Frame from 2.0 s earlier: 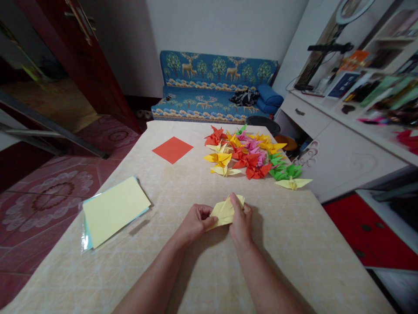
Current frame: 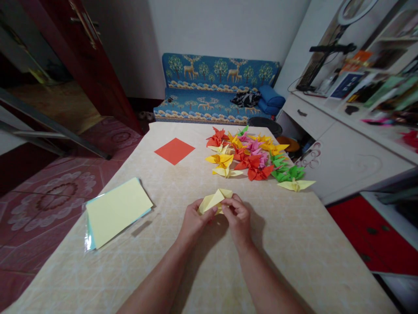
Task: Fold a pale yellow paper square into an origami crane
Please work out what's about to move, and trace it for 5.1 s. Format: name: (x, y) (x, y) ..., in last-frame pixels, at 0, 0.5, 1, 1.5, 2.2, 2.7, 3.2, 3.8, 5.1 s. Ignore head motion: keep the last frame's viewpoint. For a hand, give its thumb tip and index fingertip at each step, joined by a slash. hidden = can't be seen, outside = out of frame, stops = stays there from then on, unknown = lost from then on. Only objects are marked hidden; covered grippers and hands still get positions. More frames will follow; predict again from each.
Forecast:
pale yellow partly folded origami paper: (215, 201) (215, 204) (215, 201) (216, 201) (216, 201) (214, 201) (216, 207) (217, 210) (214, 216)
left hand: (220, 208)/(216, 204) (209, 200)/(213, 206) (206, 200)/(205, 192) (207, 200)/(205, 194) (204, 201)/(204, 195) (204, 201)/(205, 196) (206, 204)/(210, 203) (201, 196)/(202, 187) (211, 215)/(220, 205)
right hand: (224, 206)/(220, 205) (221, 207)/(219, 194) (223, 203)/(229, 187) (230, 200)/(231, 193) (230, 201)/(232, 193) (230, 202)/(227, 200) (230, 204)/(223, 204) (222, 211)/(221, 208) (220, 214)/(212, 208)

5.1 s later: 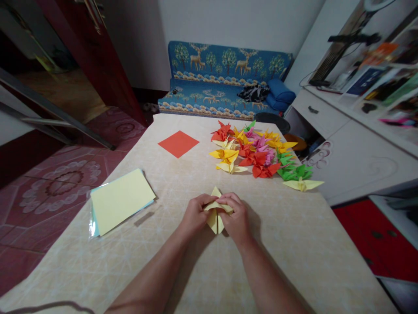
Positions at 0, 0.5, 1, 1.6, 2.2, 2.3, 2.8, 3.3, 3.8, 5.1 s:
pale yellow partly folded origami paper: (217, 211) (225, 208) (225, 209) (225, 210) (223, 211) (223, 211) (221, 213) (221, 213) (221, 212) (220, 221)
left hand: (213, 210)/(223, 200) (213, 196)/(223, 197) (214, 197)/(224, 197) (219, 200)/(228, 197) (221, 203)/(228, 197) (222, 204)/(229, 197) (221, 203)/(225, 200) (221, 204)/(225, 206) (218, 201)/(221, 209) (220, 206)/(217, 218)
right hand: (223, 209)/(215, 203) (226, 200)/(225, 199) (226, 202)/(225, 200) (228, 207)/(226, 200) (223, 205)/(221, 201) (224, 207)/(221, 201) (224, 205)/(220, 201) (222, 203)/(220, 201) (225, 207)/(222, 200) (228, 210)/(216, 210)

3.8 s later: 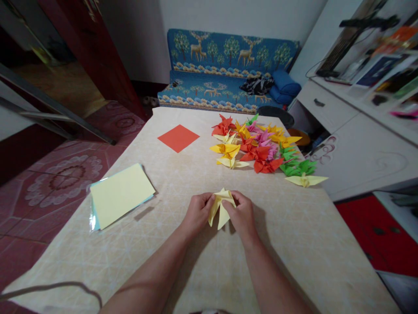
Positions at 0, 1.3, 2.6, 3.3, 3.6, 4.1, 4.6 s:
pale yellow partly folded origami paper: (221, 208) (220, 216) (223, 211) (223, 213) (223, 214) (222, 214) (223, 218)
left hand: (218, 196)/(221, 204) (220, 201)/(216, 214) (224, 201)/(222, 209) (223, 201)/(218, 214) (224, 203)/(219, 215) (222, 201)/(212, 214) (226, 206)/(227, 208)
right hand: (225, 202)/(222, 196) (228, 205)/(216, 205) (234, 195)/(226, 191) (223, 198)/(227, 196) (227, 196)/(229, 202) (233, 200)/(226, 193) (231, 200)/(225, 198)

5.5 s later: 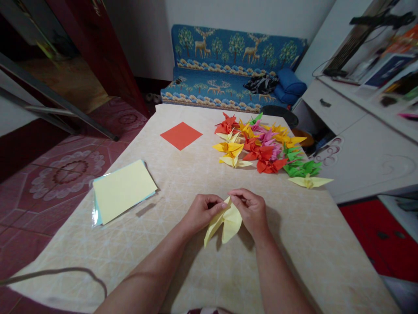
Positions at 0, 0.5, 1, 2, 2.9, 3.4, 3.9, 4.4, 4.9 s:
pale yellow partly folded origami paper: (225, 218) (226, 220) (223, 218) (223, 221) (226, 200) (224, 200) (213, 183) stops
left hand: (228, 204)/(227, 211) (227, 202)/(226, 207) (226, 200)/(225, 203) (227, 201)/(229, 204) (224, 200)/(224, 189) (220, 194)/(219, 185) (206, 184)/(199, 173) stops
right hand: (233, 197)/(229, 196) (230, 197)/(230, 198) (229, 197)/(228, 197) (226, 198)/(229, 203) (233, 195)/(233, 195) (226, 202)/(229, 187) (219, 202)/(218, 195) (218, 192)/(218, 195) (219, 193)/(217, 196)

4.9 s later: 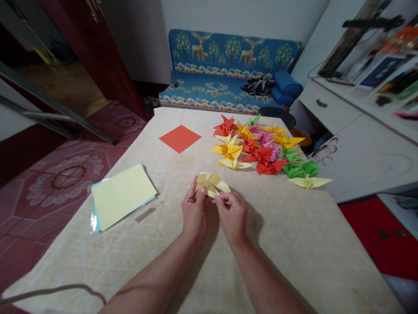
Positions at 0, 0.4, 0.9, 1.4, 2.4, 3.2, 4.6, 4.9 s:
pale yellow partly folded origami paper: (213, 185) (214, 186) (215, 196) (216, 204) (213, 207) (214, 205) (214, 207) (214, 209)
left hand: (206, 188)/(196, 177) (210, 189)/(199, 176) (213, 192)/(210, 181) (217, 198)/(218, 185) (219, 199)/(217, 191) (217, 199)/(217, 189) (221, 209)/(219, 187) (221, 212)/(222, 187)
right hand: (219, 196)/(217, 199) (219, 197)/(219, 198) (227, 195)/(235, 185) (223, 199)/(224, 197) (221, 199)/(220, 197) (220, 200)/(221, 199) (223, 200)/(221, 203) (223, 200)/(222, 206)

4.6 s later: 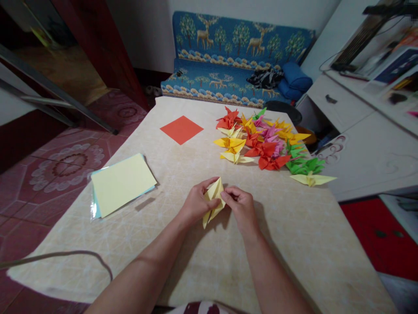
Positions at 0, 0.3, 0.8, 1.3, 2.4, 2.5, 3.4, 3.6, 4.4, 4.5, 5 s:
pale yellow partly folded origami paper: (214, 200) (214, 201) (216, 204) (218, 204) (225, 205) (220, 200) (208, 187) (207, 188) stops
left hand: (221, 201)/(220, 180) (220, 204)/(222, 180) (220, 208)/(226, 182) (222, 206)/(225, 184) (226, 208)/(235, 190) (226, 200)/(228, 186) (215, 188)/(214, 179) (214, 186)/(212, 178) (213, 183)/(208, 175) stops
right hand: (223, 193)/(221, 195) (223, 193)/(222, 198) (222, 195)/(221, 198) (225, 190)/(224, 193) (239, 185)/(234, 194) (240, 185)/(235, 189) (216, 194)/(216, 199) (215, 194)/(215, 198) stops

